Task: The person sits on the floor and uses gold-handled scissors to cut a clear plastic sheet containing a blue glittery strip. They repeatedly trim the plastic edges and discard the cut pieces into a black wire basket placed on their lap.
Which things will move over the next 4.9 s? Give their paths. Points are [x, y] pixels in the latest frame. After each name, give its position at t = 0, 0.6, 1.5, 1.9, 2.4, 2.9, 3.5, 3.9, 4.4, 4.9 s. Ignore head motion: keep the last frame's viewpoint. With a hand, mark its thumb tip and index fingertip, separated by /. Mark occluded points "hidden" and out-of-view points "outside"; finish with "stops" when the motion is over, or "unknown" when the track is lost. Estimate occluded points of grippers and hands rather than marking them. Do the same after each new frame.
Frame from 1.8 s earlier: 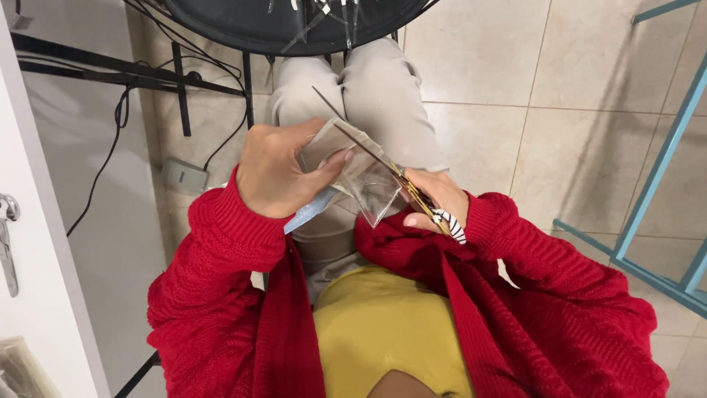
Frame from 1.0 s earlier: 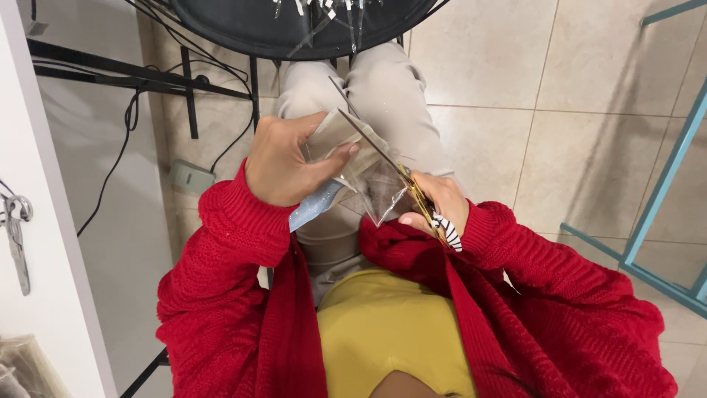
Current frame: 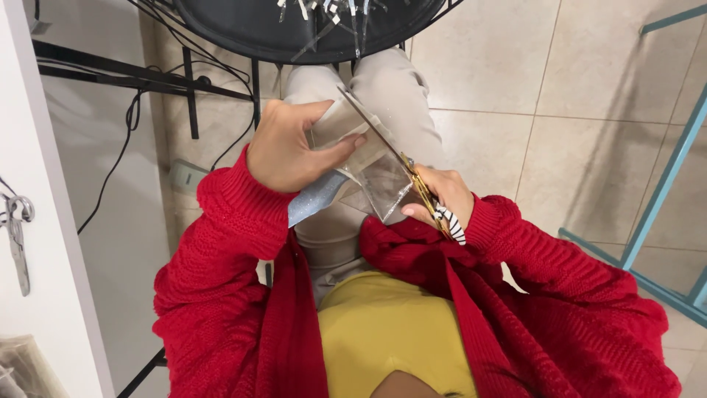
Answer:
gold-handled scissors: [407, 168] [401, 162] [400, 150] [401, 131] [388, 47] outside outside [428, 158] [377, 316] [377, 316]
clear plastic pouch with blue glitter band: [350, 167] [347, 167] [343, 156] [341, 135] [321, 63] [317, 33] [294, 35] [182, 100] [285, 211] [344, 111]
left hand: [362, 140]/[348, 139] [364, 132]/[352, 140] [359, 108]/[347, 120] [348, 71]/[348, 81] outside outside outside [44, 66]/[72, 44] [145, 187]/[177, 170] [307, 186]/[258, 157]
right hand: [399, 212]/[420, 199] [394, 204]/[404, 188] [387, 191]/[415, 182] [386, 170]/[410, 164] [376, 102]/[400, 94] [369, 68]/[391, 64] [417, 30]/[410, 10] [455, 169]/[446, 116] [410, 254]/[406, 204] [426, 151]/[437, 131]

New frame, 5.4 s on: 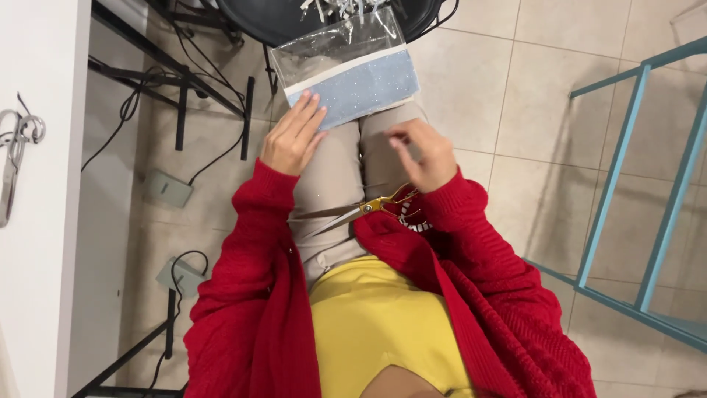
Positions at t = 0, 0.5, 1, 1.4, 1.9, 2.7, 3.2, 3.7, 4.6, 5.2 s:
clear plastic pouch with blue glitter band: [346, 70] [354, 66] [367, 90] [371, 106] [386, 126] [377, 119] [376, 111] [371, 127] stops
left hand: [327, 131]/[326, 110] [335, 130]/[335, 121] [337, 142]/[338, 140] [328, 152]/[333, 154] [342, 170]/[346, 172] [382, 113]/[352, 81] [366, 125]/[346, 90] [367, 192]/[363, 166] [328, 119]/[318, 126] [343, 102]/[338, 74]
right hand: [390, 138]/[386, 132] [382, 151]/[376, 152] [363, 170]/[350, 164] [391, 166]/[380, 162] [350, 151]/[352, 117] [385, 107]/[402, 75] [390, 93]/[415, 65] [390, 176]/[387, 158] [428, 104]/[435, 108] [421, 81]/[424, 67]

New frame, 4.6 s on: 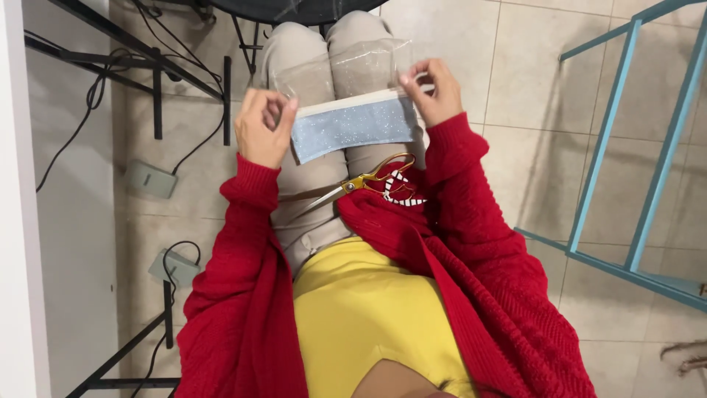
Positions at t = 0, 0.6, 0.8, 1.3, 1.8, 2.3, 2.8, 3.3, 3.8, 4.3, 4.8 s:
clear plastic pouch with blue glitter band: [348, 102] [344, 102] [346, 104] [348, 117] [352, 136] [355, 128] [341, 111] [338, 95] [331, 90] [331, 70] [347, 72]
left hand: [295, 101]/[286, 110] [310, 82]/[301, 51] [312, 83]/[310, 70] [316, 94]/[310, 92] [337, 116]/[326, 113] [317, 118]/[294, 127] [279, 92]/[263, 67] [342, 107]/[343, 67] [321, 87]/[277, 51] [303, 68]/[251, 15] [311, 67]/[277, 13]
right hand: [402, 78]/[410, 81] [392, 52]/[394, 37] [385, 69]/[384, 44] [376, 83]/[379, 61] [363, 106]/[376, 94] [392, 87]/[411, 80] [378, 51]/[389, 31] [333, 92]/[334, 45] [353, 59]/[362, 12] [363, 58]/[376, 3] [388, 73]/[404, 21]

